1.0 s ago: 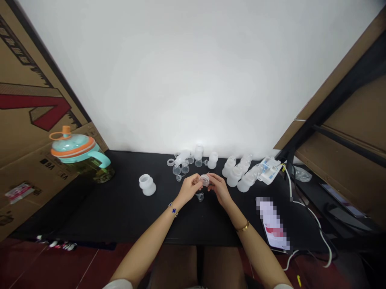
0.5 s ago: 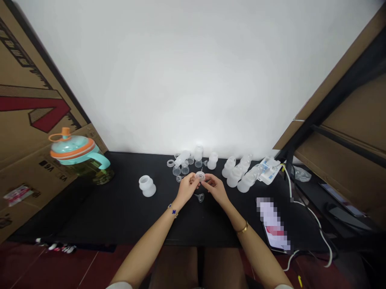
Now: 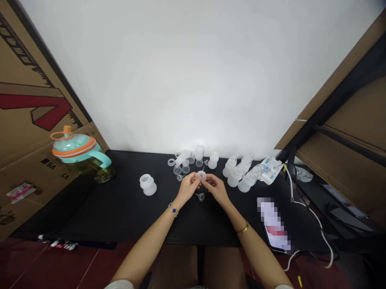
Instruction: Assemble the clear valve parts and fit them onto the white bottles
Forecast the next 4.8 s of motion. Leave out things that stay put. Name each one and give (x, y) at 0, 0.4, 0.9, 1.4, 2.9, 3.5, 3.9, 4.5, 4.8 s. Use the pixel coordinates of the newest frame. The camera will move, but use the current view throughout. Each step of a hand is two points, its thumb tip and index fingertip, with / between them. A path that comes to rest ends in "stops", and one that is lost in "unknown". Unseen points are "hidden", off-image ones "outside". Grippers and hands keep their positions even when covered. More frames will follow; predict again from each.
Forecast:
left hand: (202, 176)/(202, 180) (202, 177)/(200, 181) (201, 176)/(199, 182) (201, 179)/(199, 183) (202, 180)/(198, 184) (202, 180)/(199, 184) (202, 181)/(200, 185) (202, 180)/(198, 186) (202, 180)/(197, 186)

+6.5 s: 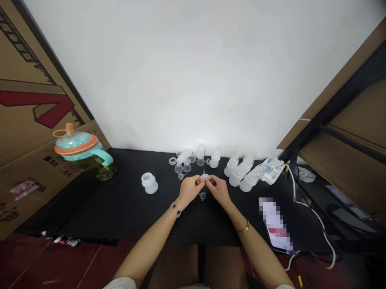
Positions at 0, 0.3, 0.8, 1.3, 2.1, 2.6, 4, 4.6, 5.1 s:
left hand: (204, 180)/(198, 187) (204, 180)/(198, 187) (204, 180)/(200, 187) (203, 179)/(203, 183) stops

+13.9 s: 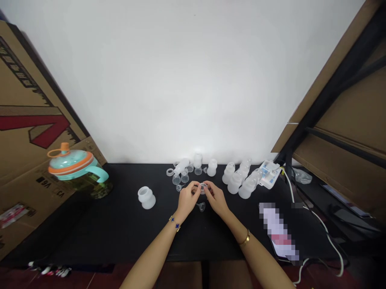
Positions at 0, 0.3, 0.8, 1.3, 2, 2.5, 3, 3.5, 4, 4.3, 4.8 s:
right hand: (205, 187)/(202, 185) (205, 187)/(202, 184) (209, 181)/(206, 183) (208, 183)/(205, 187) (208, 182)/(206, 185) (203, 188)/(202, 185) (204, 189)/(203, 186) (204, 189)/(202, 187) (203, 189)/(203, 191) (203, 189)/(205, 195) (204, 189)/(205, 194)

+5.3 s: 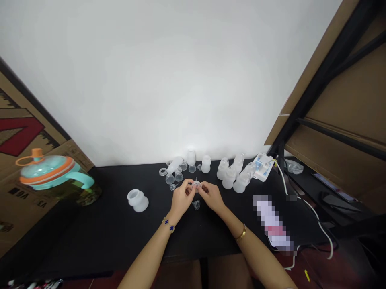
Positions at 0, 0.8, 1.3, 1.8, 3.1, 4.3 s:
right hand: (198, 187)/(198, 191) (198, 186)/(196, 182) stops

